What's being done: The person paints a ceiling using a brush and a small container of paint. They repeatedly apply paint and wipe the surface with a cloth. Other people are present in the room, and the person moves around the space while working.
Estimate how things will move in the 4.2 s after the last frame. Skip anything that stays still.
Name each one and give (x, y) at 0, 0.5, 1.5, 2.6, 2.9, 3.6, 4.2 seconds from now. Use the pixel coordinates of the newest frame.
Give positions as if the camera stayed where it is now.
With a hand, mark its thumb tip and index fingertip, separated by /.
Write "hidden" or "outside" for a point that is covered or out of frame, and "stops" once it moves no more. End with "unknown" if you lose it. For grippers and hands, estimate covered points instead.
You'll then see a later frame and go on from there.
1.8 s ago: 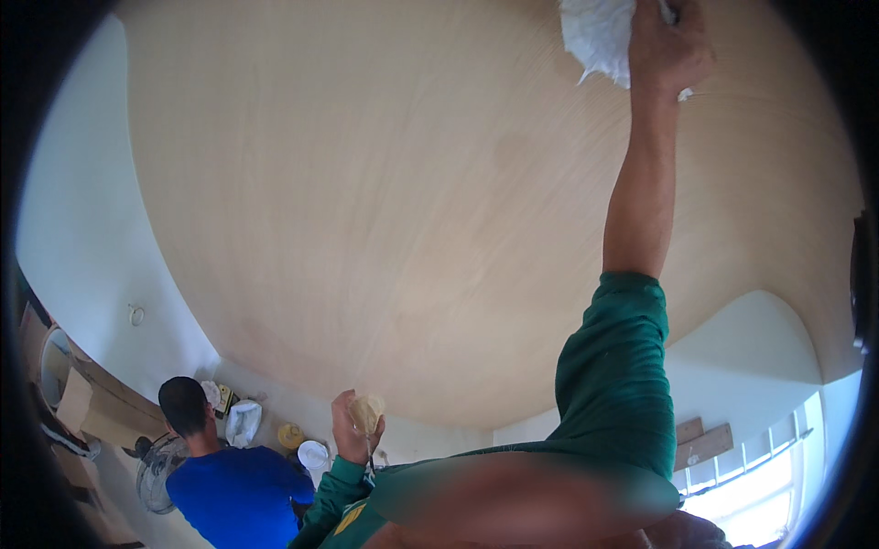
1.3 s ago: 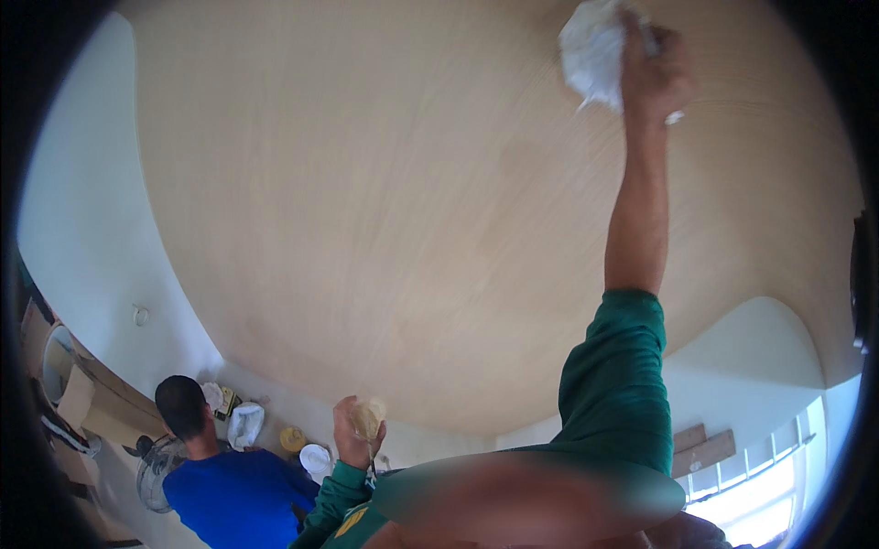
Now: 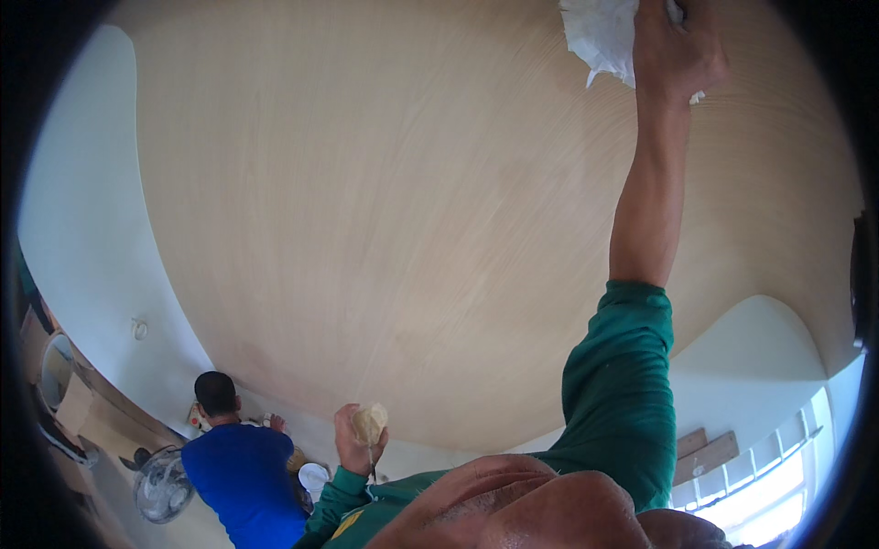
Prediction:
white cloth rag: (602, 37) (474, 194) (390, 423) (413, 419) (407, 409) (403, 406) (400, 402)
small plastic paint cup: (368, 423) (368, 428) (401, 448) (404, 443) (404, 437) (398, 426) (394, 421)
thin paintbrush: (371, 458) (367, 461) (395, 477) (433, 438) (461, 418) (470, 403) (454, 411)
left hand: (384, 431)/(359, 412) (384, 436)/(360, 410) (414, 462)/(394, 428) (420, 451)/(397, 423) (419, 448)/(394, 419) (413, 439)/(389, 410) (407, 433)/(386, 405)
right hand: outside/(667, 7) (473, 164)/(486, 151) (385, 416)/(382, 417) (418, 443)/(422, 435) (434, 423)/(439, 422) (443, 406)/(445, 411) (434, 416)/(433, 411)

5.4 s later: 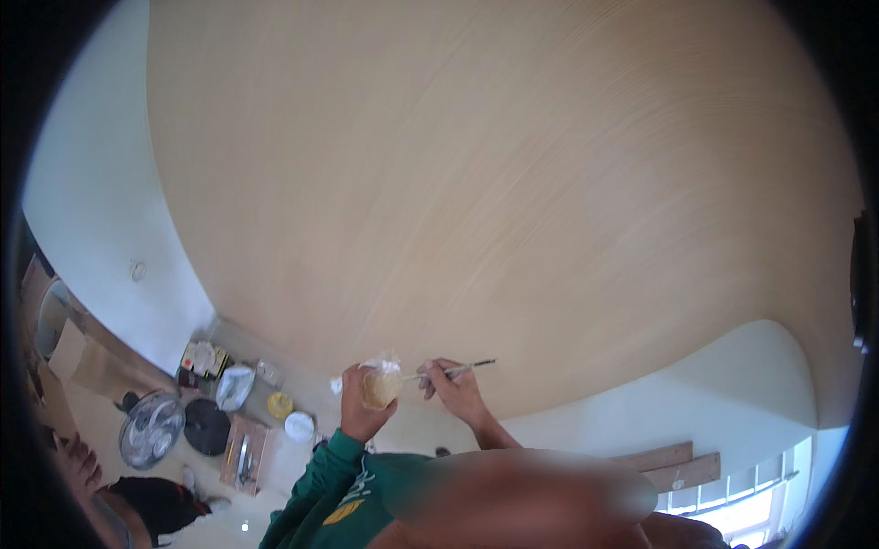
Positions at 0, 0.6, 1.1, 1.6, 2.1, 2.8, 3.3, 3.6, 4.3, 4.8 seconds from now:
white cloth rag: (385, 364) (377, 366) (363, 358) (367, 360) (360, 362) (317, 363) (315, 351) (317, 348) (329, 333) (325, 330)
small plastic paint cup: (380, 387) (381, 386) (372, 379) (358, 383) (354, 389) (332, 386) (336, 374) (318, 380) (319, 361) (316, 359)
thin paintbrush: (449, 369) (448, 366) (442, 343) (494, 179) outside (444, 133) (374, 327) (379, 313) (512, 98) (464, 193)
left hand: (392, 401)/(372, 371) (393, 400)/(373, 370) (388, 393)/(361, 361) (376, 399)/(345, 365) (377, 401)/(341, 373) (355, 396)/(317, 370) (353, 386)/(314, 361) (337, 388)/(303, 363) (336, 376)/(309, 343) (334, 376)/(306, 343)
right hand: (429, 363)/(423, 376) (425, 365)/(426, 371) (420, 341)/(423, 349) (463, 172)/(464, 189) (509, 5)/(521, 6) (427, 126)/(428, 156) (345, 345)/(352, 352) (349, 327)/(355, 334) (472, 90)/(474, 96) (427, 186)/(431, 191)

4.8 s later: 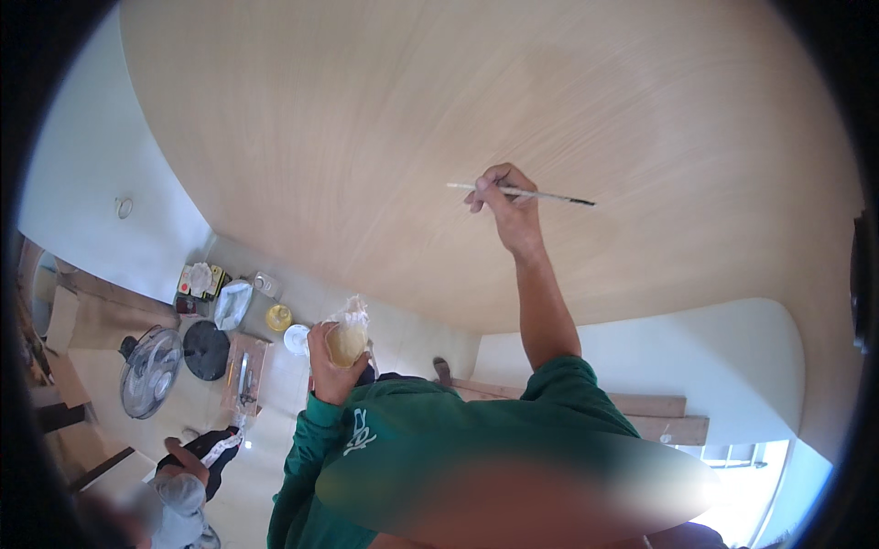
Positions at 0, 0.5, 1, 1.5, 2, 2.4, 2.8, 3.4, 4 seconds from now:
white cloth rag: (354, 310) (356, 319) (352, 313) (347, 344) (399, 378) (470, 383) (471, 383) (470, 378) (466, 377)
small plastic paint cup: (346, 342) (345, 347) (356, 338) (363, 368) (408, 402) (463, 406) (463, 406) (462, 402) (460, 400)
thin paintbrush: (522, 192) (455, 253) (438, 271) (388, 298) (442, 346) (644, 315) (696, 268) (696, 256) (624, 275)
left hand: (364, 357)/(335, 326) (364, 360)/(336, 328) (373, 355)/(342, 322) (386, 379)/(347, 355) (424, 405)/(392, 396) (476, 408)/(455, 393) (475, 414)/(453, 395) (475, 410)/(454, 389) (470, 409)/(450, 388)
right hand: (480, 177)/(484, 182) (430, 243)/(426, 250) (407, 273)/(407, 277) (361, 304)/(348, 304) (412, 365)/(412, 366) (623, 297)/(624, 297) (684, 245)/(681, 243) (688, 229)/(685, 226) (600, 252)/(598, 254)

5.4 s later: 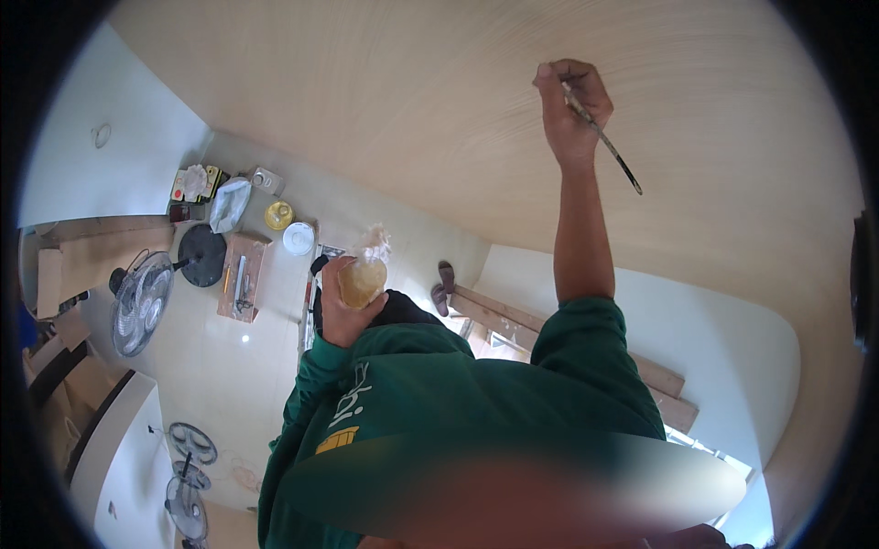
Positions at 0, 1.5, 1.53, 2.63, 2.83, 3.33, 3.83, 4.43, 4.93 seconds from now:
white cloth rag: (375, 247) (367, 241) (366, 241) (367, 234) stops
small plastic paint cup: (363, 281) (353, 273) (354, 271) (352, 260) stops
thin paintbrush: (599, 132) (740, 112) (746, 116) hidden hidden hidden hidden hidden hidden
left hand: (381, 297)/(351, 260) (370, 292)/(342, 256) (369, 292)/(341, 255) (368, 280)/(342, 241) stops
right hand: (540, 71)/(550, 76) (702, 13)/(705, 23) (713, 20)/(715, 29) unknown

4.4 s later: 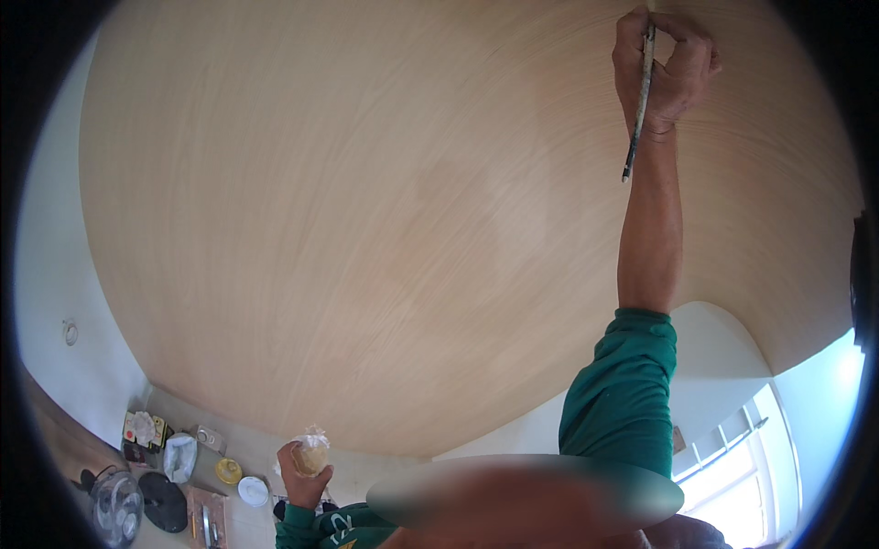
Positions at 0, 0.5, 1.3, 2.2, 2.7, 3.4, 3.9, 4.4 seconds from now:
thin paintbrush: (644, 86) (655, 89) (652, 88) (627, 90) (634, 85) (623, 99) (586, 111) (579, 106)
right hand: (638, 21)/(654, 26) (646, 20)/(662, 27) (637, 21)/(651, 29) (616, 23)/(628, 32) (622, 28)/(635, 36) (609, 42)/(624, 46) (569, 55)/(582, 59) (564, 48)/(579, 51)

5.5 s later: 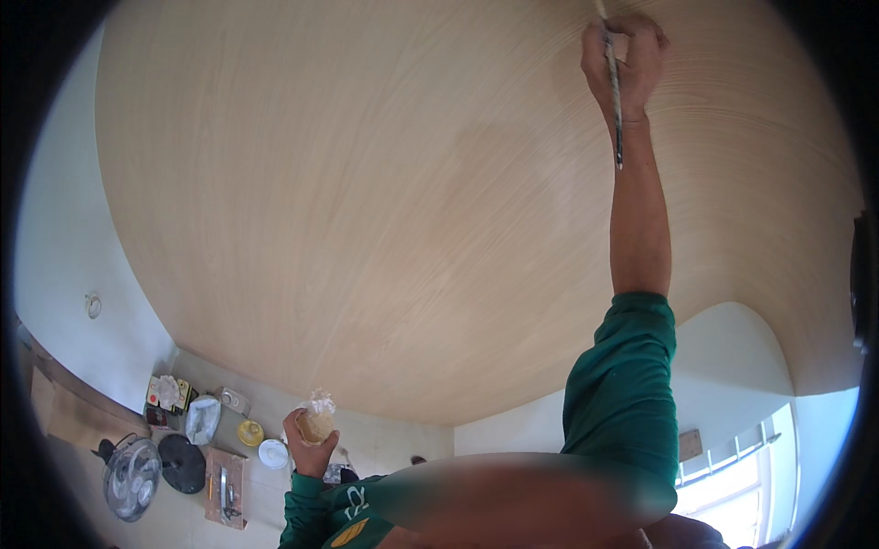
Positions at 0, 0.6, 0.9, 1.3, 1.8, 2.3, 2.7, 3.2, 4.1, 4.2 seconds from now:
white cloth rag: (320, 404) (320, 403) (319, 404) (320, 402) (317, 404) (311, 404) (314, 402) (309, 407) (299, 406) (303, 404)
thin paintbrush: (614, 80) (673, 43) (639, 51) (659, 38) (659, 55) (685, 75) (733, 40) (752, 93) (719, 95) (750, 92)
right hand: (602, 18)/(622, 24) outside/(708, 8) (616, 6)/(678, 19) outside/(697, 12) (624, 5)/(698, 24) (636, 17)/(719, 45) unknown

